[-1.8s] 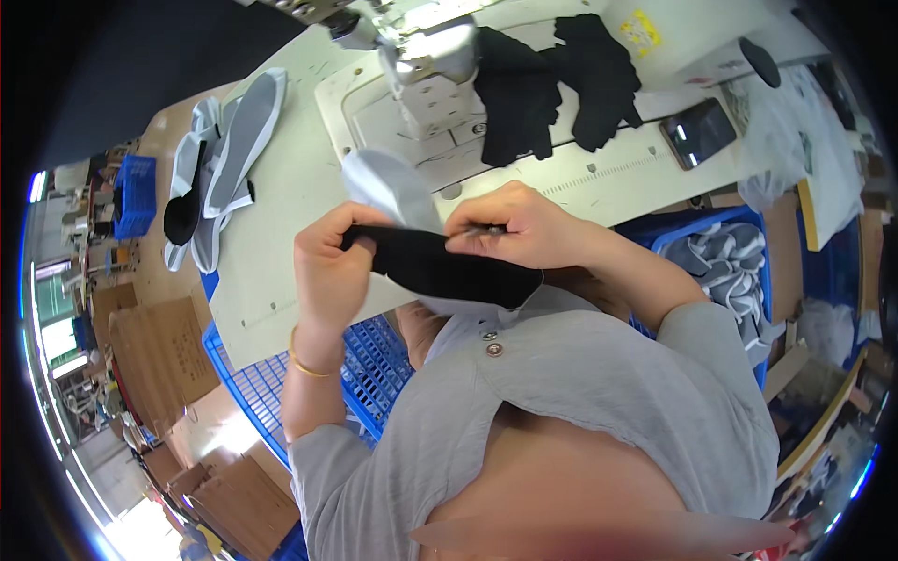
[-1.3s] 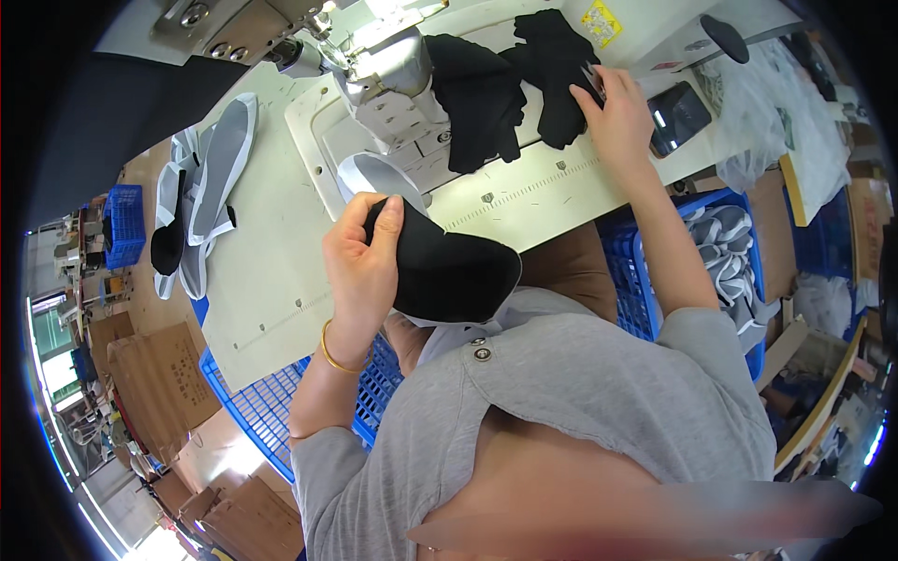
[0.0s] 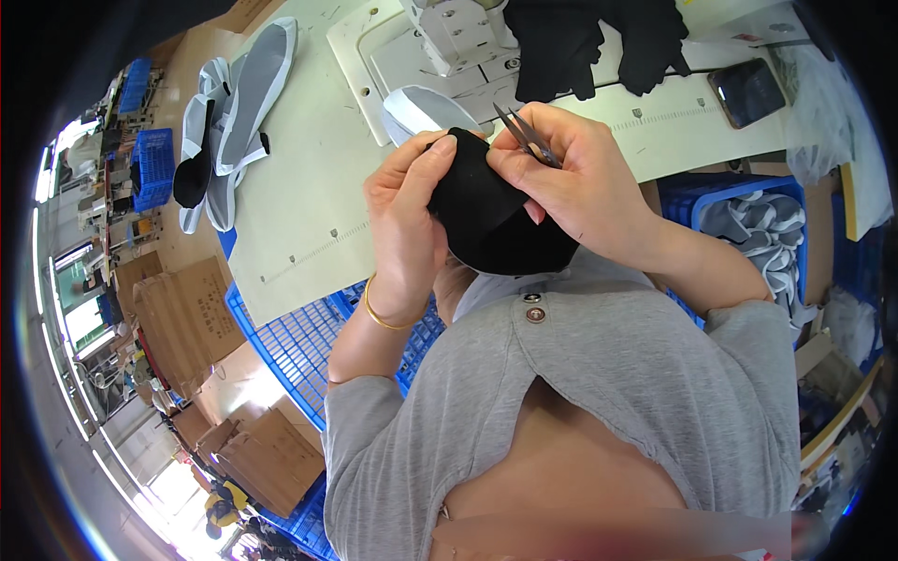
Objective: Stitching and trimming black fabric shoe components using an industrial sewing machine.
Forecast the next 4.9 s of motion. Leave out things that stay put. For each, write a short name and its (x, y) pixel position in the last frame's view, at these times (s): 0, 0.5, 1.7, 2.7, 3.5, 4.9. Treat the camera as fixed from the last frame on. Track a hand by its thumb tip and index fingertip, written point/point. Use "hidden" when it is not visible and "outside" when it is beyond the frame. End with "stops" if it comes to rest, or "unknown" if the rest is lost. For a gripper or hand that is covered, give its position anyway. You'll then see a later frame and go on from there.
gray shoe upper with white trim and black lining: (491, 231) (495, 230) (461, 136) (473, 139) (459, 133) (430, 77)
metal thread snips: (530, 140) (531, 170) outside (524, 39) (521, 60) (513, 1)
black fabric piece: (480, 189) (481, 196) (396, 25) (403, 1) outside outside
left hand: (440, 145)/(467, 138) (448, 146)/(461, 135) outside (412, 60)/(430, 14) (413, 48)/(430, 18) (353, 8)/outside
right hand: (496, 154)/(506, 166) (509, 173)/(511, 154) (466, 13)/(473, 35) (471, 45)/(485, 57) (473, 62)/(470, 55) (464, 6)/outside

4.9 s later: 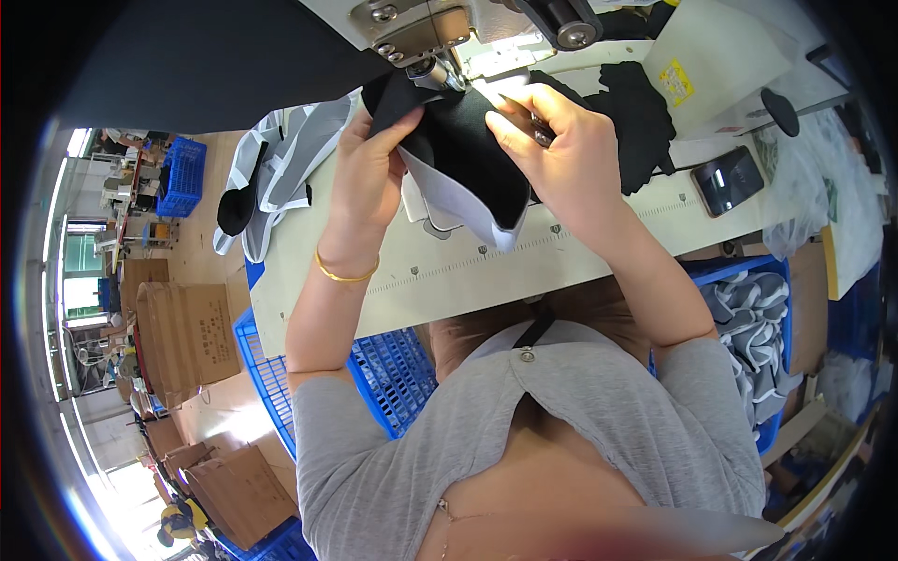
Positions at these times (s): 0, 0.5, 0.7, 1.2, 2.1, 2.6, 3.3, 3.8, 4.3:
gray shoe upper with white trim and black lining: (463, 175) (443, 256) (456, 285) (480, 259) (470, 252) (447, 257) (456, 257) (452, 267) (450, 305)
metal thread snips: (530, 122) (589, 190) (535, 268) (564, 212) (604, 130) (570, 155) (584, 174) (508, 235) (484, 216)
black fabric piece: (400, 95) (522, 187) (508, 240) (536, 276) (529, 261) (515, 265) (521, 265) hidden hidden
black fabric piece: (562, 123) (562, 123) (562, 123) (562, 123) (555, 152) (534, 211) (556, 183) (467, 286) (472, 288)
left hand: (415, 107)/(412, 92) (413, 223)/(414, 206) (458, 256)/(466, 242) (442, 236)/(441, 245) (432, 223)/(431, 230) (411, 231)/(412, 236) (416, 230)/(415, 234) (427, 232)/(428, 235) (434, 236)/(446, 237)
right hand: (495, 124)/(509, 114) (537, 207)/(541, 190) (510, 259)/(505, 203) (542, 186)/(553, 175) (570, 133)/(573, 127) (540, 175)/(544, 168) (577, 170)/(575, 161) (474, 258)/(475, 243) (457, 237)/(464, 226)

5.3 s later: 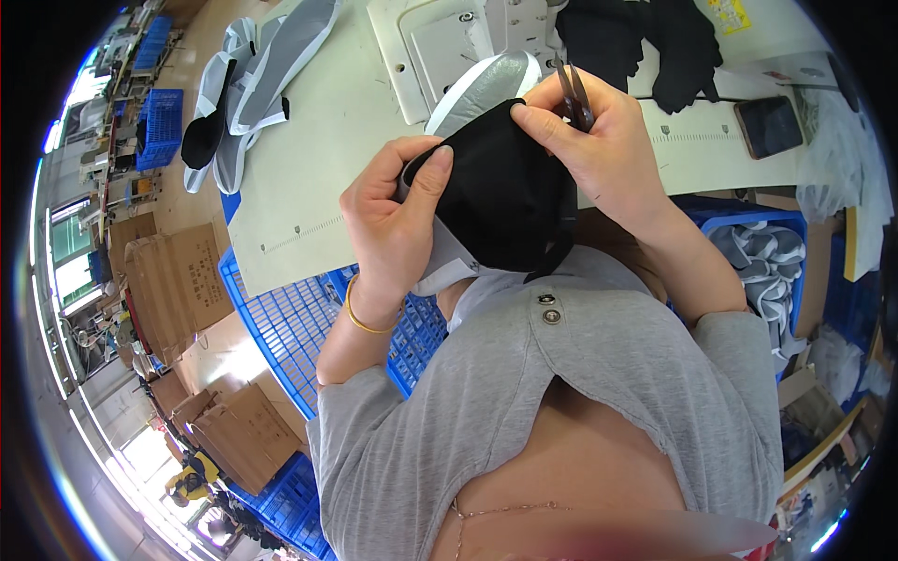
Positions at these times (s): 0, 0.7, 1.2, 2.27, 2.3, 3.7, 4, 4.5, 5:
gray shoe upper with white trim and black lining: (470, 189) (383, 105) (390, 41) outside outside (473, 70) (411, 16) (283, 170) (480, 226)
metal thread snips: (575, 98) (577, 70) (602, 13) (592, 22) (592, 22) outside (466, 68) (403, 51) (483, 93)
black fabric piece: hidden (428, 199) (407, 109) hidden hidden hidden hidden (366, 124) (480, 162)
black fabric piece: (502, 182) (425, 84) outside outside outside outside outside hidden hidden
left hand: (447, 154)/(442, 145) (428, 25)/(422, 12) outside (473, 40)/outside (488, 48)/(492, 7) outside outside (292, 87)/(274, 78) (426, 167)/(435, 136)
right hand: (519, 115)/(538, 126) (498, 92)/(502, 92) (527, 8)/(521, 12) (522, 18)/(507, 17) (525, 18)/(507, 16) (512, 2)/outside (448, 79)/(418, 51) (342, 96)/(352, 68) (461, 146)/(449, 128)

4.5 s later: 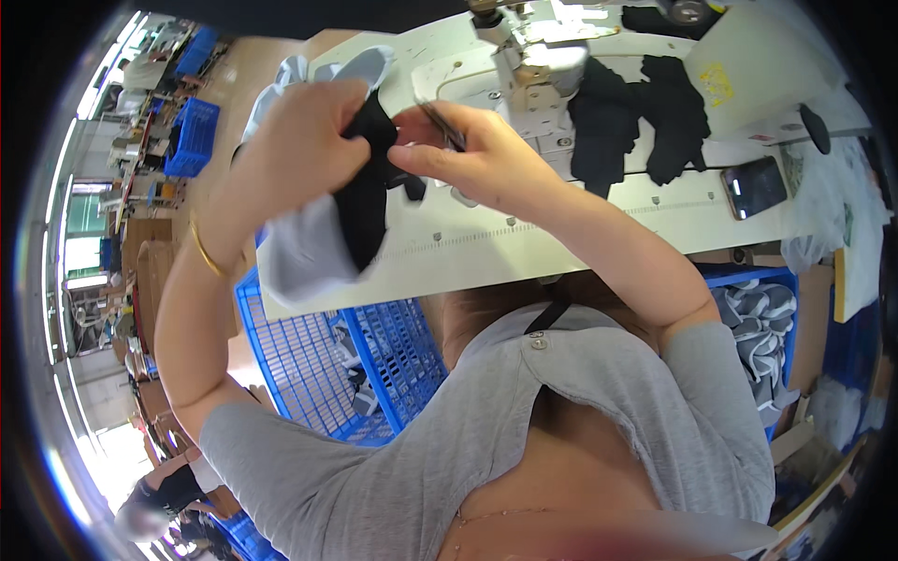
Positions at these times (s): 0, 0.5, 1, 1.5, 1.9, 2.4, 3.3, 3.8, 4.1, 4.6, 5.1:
gray shoe upper with white trim and black lining: (337, 210) (491, 279) (486, 278) (499, 304) (508, 296) (525, 275) (513, 191) (493, 182) (524, 177) (540, 166) (538, 151)
metal thread snips: (443, 129) (502, 171) (528, 201) (553, 232) (577, 203) (566, 203) (604, 106) (582, 121) (588, 121) (595, 103) (593, 83)
black fabric piece: (408, 185) (495, 227) (485, 158) (489, 237) (505, 236) (501, 227) (497, 111) (486, 103) (489, 92) (494, 72) (478, 57)
left hand: (352, 142)/(338, 132) (451, 227)/(460, 202) (457, 178)/(455, 178) (459, 161)/(481, 176) (474, 197)/(469, 200) (484, 191)/(483, 184) (484, 55)/(489, 37) (485, 48)/(489, 26) (503, 129)/(518, 90) (517, 138)/(524, 103) (501, 103)/(512, 77)
right hand: (395, 160)/(401, 135) (481, 212)/(473, 197) (501, 190)/(507, 214) (538, 228)/(498, 209) (537, 208)/(532, 206) (526, 212)/(533, 201) (553, 104)/(557, 117) (537, 104)/(548, 116) (541, 108)/(545, 114) (544, 97)/(539, 104) (543, 81)/(553, 103)

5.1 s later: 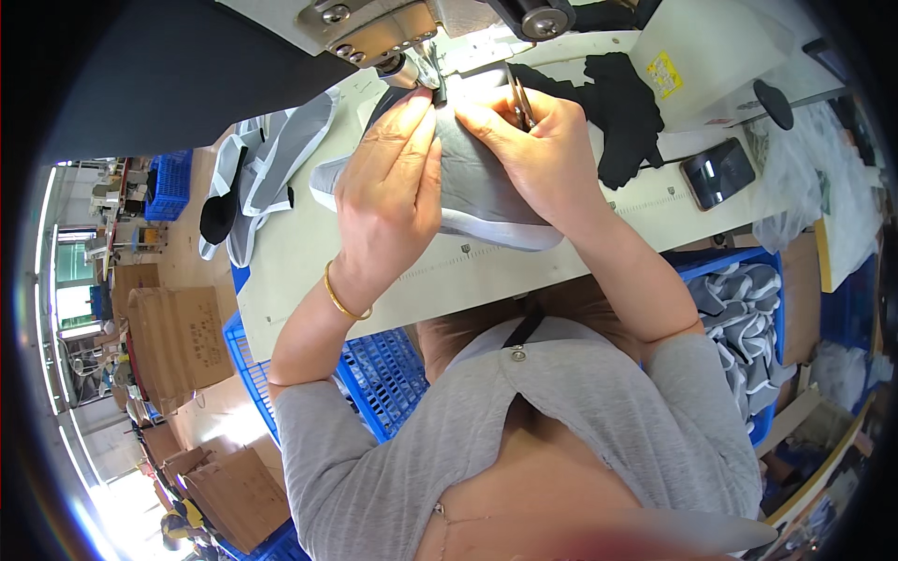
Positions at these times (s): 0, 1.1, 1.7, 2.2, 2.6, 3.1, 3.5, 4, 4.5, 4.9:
gray shoe upper with white trim and black lining: (470, 182) (469, 173) (434, 169) (432, 167) (370, 208) (427, 282) (443, 296) (454, 293) (428, 302) (424, 302)
metal thread snips: (519, 102) (535, 99) (533, 110) (552, 118) (493, 230) (516, 209) (525, 193) (539, 205) (536, 259) (531, 236)
black fabric piece: hidden hidden hidden hidden (449, 250) (482, 229) (490, 222) (485, 192) (481, 277) (477, 278)
left hand: (429, 140)/(435, 112) (432, 136)/(437, 104) (423, 187)/(429, 185) (405, 163)/(407, 158) (374, 212)/(372, 197) (415, 247)/(419, 234) (476, 256)/(466, 248) (471, 238)/(476, 238) (479, 249)/(474, 252) (473, 253)/(470, 248)
right hand: (467, 111)/(482, 130) (477, 113)/(484, 120) (472, 124)/(478, 138) (496, 128)/(483, 125) (466, 278)/(429, 206) (487, 231)/(482, 233) (492, 209)/(487, 218) (497, 231)/(495, 229) (511, 258)/(487, 255) (502, 247)/(502, 243)

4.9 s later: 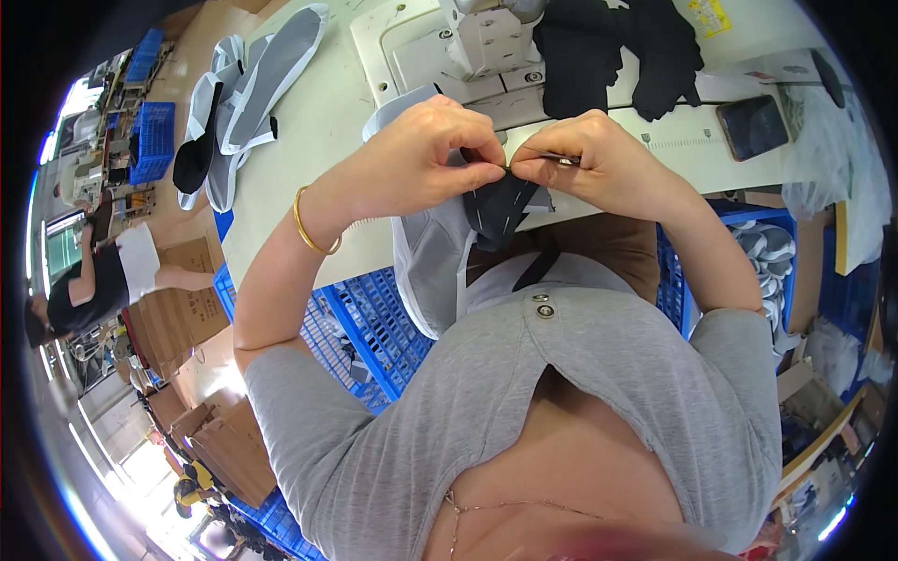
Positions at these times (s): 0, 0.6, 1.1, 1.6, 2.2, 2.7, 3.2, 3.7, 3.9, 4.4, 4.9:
gray shoe upper with white trim and black lining: (432, 236) (438, 221) (435, 164) (439, 219) (345, 120) (319, 71) (311, 44) (288, 39) (301, 28) (294, 24) (292, 24)
metal thread snips: (561, 161) (547, 172) (555, 180) (557, 185) (535, 75) (574, 11) (559, 21) (561, 24) (554, 18) (530, 41) (533, 43)
black fabric piece: (497, 208) (498, 201) (500, 203) (503, 209) (426, 90) (440, 16) (431, 17) outside outside (468, 2) outside
left hand: (493, 178)/(489, 171) (465, 165)/(454, 158) (479, 189)/(472, 179) (485, 183)/(481, 166) (421, 34)/(423, 16) outside outside (452, 68)/(458, 19) (453, 55)/(459, 16) (440, 37)/outside (451, 19)/(464, 2)
right hand: (527, 171)/(525, 167) (522, 181)/(521, 165) (537, 191)/(533, 174) (537, 197)/(529, 174) (473, 76)/(476, 88) (495, 10)/(488, 29) (489, 14)/(484, 30) (483, 19)/(477, 37) (479, 12)/(473, 28) (471, 34)/(478, 51) (476, 32)/(459, 49)

